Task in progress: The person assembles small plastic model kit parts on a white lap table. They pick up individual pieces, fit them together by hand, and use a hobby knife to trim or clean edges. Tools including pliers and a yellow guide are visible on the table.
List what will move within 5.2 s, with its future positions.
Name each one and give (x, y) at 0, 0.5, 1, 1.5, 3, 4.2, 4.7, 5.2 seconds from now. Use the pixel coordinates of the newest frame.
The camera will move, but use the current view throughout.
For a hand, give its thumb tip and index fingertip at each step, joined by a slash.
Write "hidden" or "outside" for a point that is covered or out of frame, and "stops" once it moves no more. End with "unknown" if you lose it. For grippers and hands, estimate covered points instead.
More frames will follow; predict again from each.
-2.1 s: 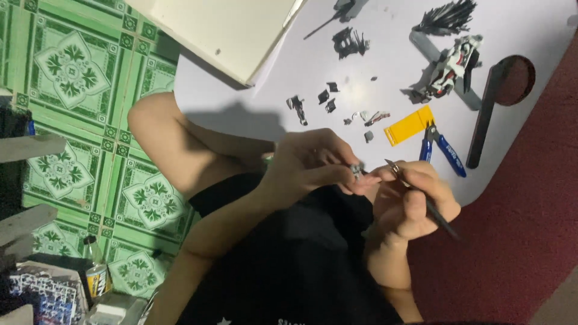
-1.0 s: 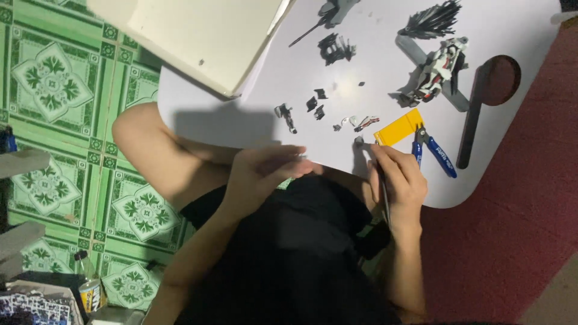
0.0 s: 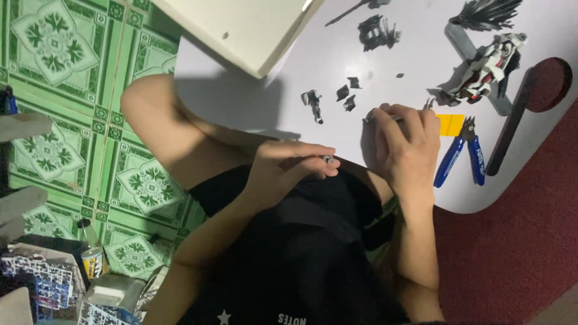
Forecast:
black hobby knife: (427, 108) (431, 113) (419, 147) (423, 139) (410, 244) (412, 240) (409, 240) (398, 236)
small grey model part: (329, 160) (327, 158) (350, 156) (413, 151) (366, 210) (373, 209) (369, 210) (365, 191)
left hand: (326, 163)/(336, 151) (324, 162)/(330, 153) (355, 159)/(355, 142) (408, 160)/(417, 145) (371, 213)/(367, 197) (375, 202)/(381, 194) (365, 202)/(372, 199) (370, 191)/(369, 184)
right hand: (385, 118)/(375, 112) (388, 124)/(386, 117) (438, 155)/(441, 144) (420, 149)/(429, 124) (386, 229)/(390, 210) (384, 222)/(388, 207) (379, 218)/(382, 206) (372, 210)/(378, 196)

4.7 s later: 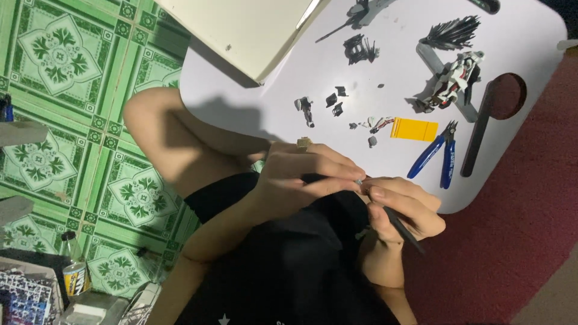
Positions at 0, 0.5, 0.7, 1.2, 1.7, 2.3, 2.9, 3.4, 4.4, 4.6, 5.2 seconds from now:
black hobby knife: (396, 221) (385, 217) (384, 214) (408, 211) (399, 215) (396, 214) (394, 219) (391, 226) (392, 218) (403, 183) (344, 199)
small grey model part: (359, 182) (355, 170) (357, 173) (361, 173) (360, 182) (358, 182) (356, 179) (360, 181) (369, 180) (373, 139) (314, 161)
left hand: (355, 177)/(361, 172) (359, 171)/(358, 163) (359, 170)/(359, 164) (361, 170)/(358, 161) (365, 179)/(360, 175) (361, 182)/(354, 172) (360, 177)/(358, 168) (363, 175)/(360, 169) (368, 175)/(368, 165) (365, 147)/(364, 136) (313, 161)/(311, 155)
right hand: (368, 203)/(370, 193) (361, 195)/(366, 182) (361, 193)/(366, 181) (392, 208)/(380, 189) (375, 205)/(378, 193) (378, 201)/(373, 189) (373, 204)/(371, 192) (371, 206)/(374, 195) (371, 196)/(377, 182) (388, 150)/(389, 143) (337, 173)/(337, 173)

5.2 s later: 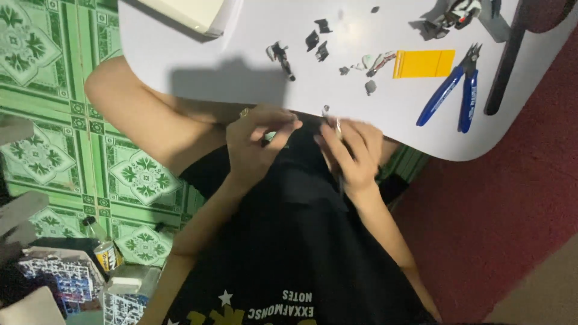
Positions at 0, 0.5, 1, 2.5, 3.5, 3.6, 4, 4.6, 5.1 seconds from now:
black hobby knife: (340, 158) (339, 121) (429, 101) (400, 85) stops
small grey model part: (297, 120) (285, 136) (308, 158) hidden hidden hidden hidden hidden (344, 160)
tiny grey plastic piece: (326, 109) (343, 63) (359, 40) stops
left hand: (295, 120)/(292, 113) (293, 137)/(289, 125) (313, 164)/(300, 155) (290, 186)/(288, 182) (297, 168)/(297, 159) (298, 168)/(299, 161) (301, 164)/(298, 153) (303, 168)/(311, 157) (336, 173)/(343, 172)
right hand: (328, 129)/(328, 130) (331, 93)/(329, 80) (449, 86)/(440, 52) (292, 182)/(291, 175) (304, 153)/(298, 152) (305, 154)/(297, 156) (311, 144)/(310, 154) (314, 150)/(311, 153) (345, 153)/(350, 144)

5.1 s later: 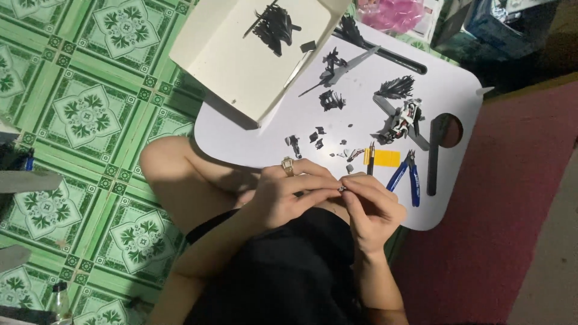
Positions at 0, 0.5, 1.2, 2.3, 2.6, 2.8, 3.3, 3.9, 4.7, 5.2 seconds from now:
black hobby knife: (371, 161) (371, 161) (371, 161) (371, 161) (371, 161) (371, 161) (371, 161) (391, 194) (364, 193) (371, 192)
small grey model part: (341, 189) (339, 186) (337, 173) (334, 178) (338, 181) (339, 181) (325, 167) (331, 171) (338, 168) (346, 176)
left hand: (338, 192)/(343, 187) (335, 189)/(340, 178) (331, 175)/(335, 164) (334, 175)/(335, 169) (339, 171)/(341, 165) (335, 173)/(339, 168) (329, 172)/(326, 161) (331, 181)/(330, 166) (340, 175)/(339, 162) (343, 174)/(344, 171)
right hand: (341, 190)/(344, 184) (341, 186)/(343, 183) (340, 174)/(340, 171) (338, 180)/(336, 177) (341, 181)/(338, 177) (340, 181)/(339, 178) (377, 166)/(384, 162) (393, 195)/(388, 188) (365, 192)/(365, 184) (376, 192)/(374, 187)

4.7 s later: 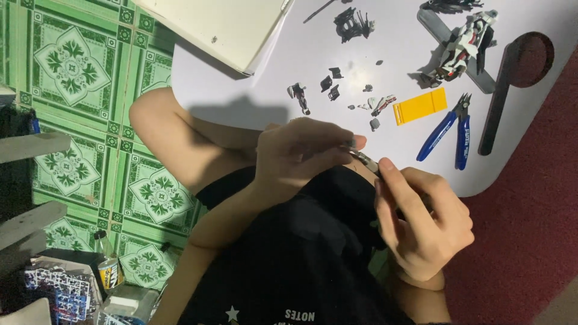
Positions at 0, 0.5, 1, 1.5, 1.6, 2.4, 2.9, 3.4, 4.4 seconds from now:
black hobby knife: (384, 176) (391, 179) (377, 187) (372, 187) (372, 186) (372, 181) (371, 177) (374, 174) (378, 179)
small grey model part: (349, 145) (357, 162) (356, 163) (352, 157) (349, 156) (350, 155) (349, 150) (346, 144) (353, 147)
left hand: (351, 154)/(349, 137) (354, 156)/(353, 157) (357, 161)/(349, 160) (348, 157)/(349, 159) (344, 158)/(344, 158) (343, 161)/(346, 157) (338, 158)/(346, 154) (340, 148)/(340, 143) (346, 151)/(347, 142)
right hand: (387, 173)/(387, 165) (402, 176)/(399, 170) (384, 184)/(391, 172) (384, 183)/(387, 176) (385, 183)/(386, 175) (384, 178)/(384, 175) (387, 173)/(383, 172) (389, 173)/(387, 168) (389, 178)/(389, 171)

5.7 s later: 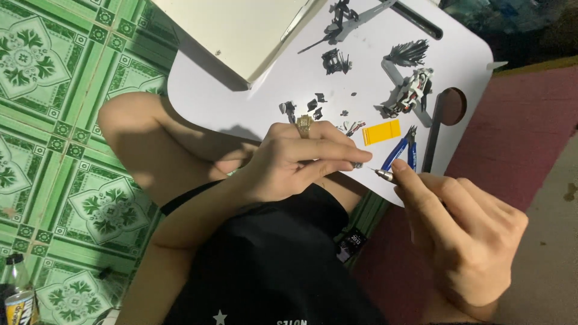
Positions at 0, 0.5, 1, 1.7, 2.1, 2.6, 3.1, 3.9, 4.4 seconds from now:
black hobby knife: (392, 178) (379, 185) (382, 185) (376, 172) (375, 167) (371, 168) (366, 168) stops
small grey model part: (358, 165) (348, 174) (353, 176) (356, 165) (356, 159) stops
left hand: (349, 169)/(366, 153) (343, 175)/(359, 165) (349, 174)/(364, 165) (350, 162)/(367, 159) (349, 155)/(369, 154) (349, 162)/(367, 154) (351, 153)/(363, 156) (350, 154)/(358, 160) (351, 154)/(360, 159)
right hand: (402, 171)/(395, 162) (420, 184)/(387, 168) (427, 173)/(389, 165) (411, 168)/(382, 160) (401, 165)/(381, 158) (398, 164)/(378, 157) (391, 174)/(374, 159) (385, 172)/(368, 159) (379, 180)/(366, 161)

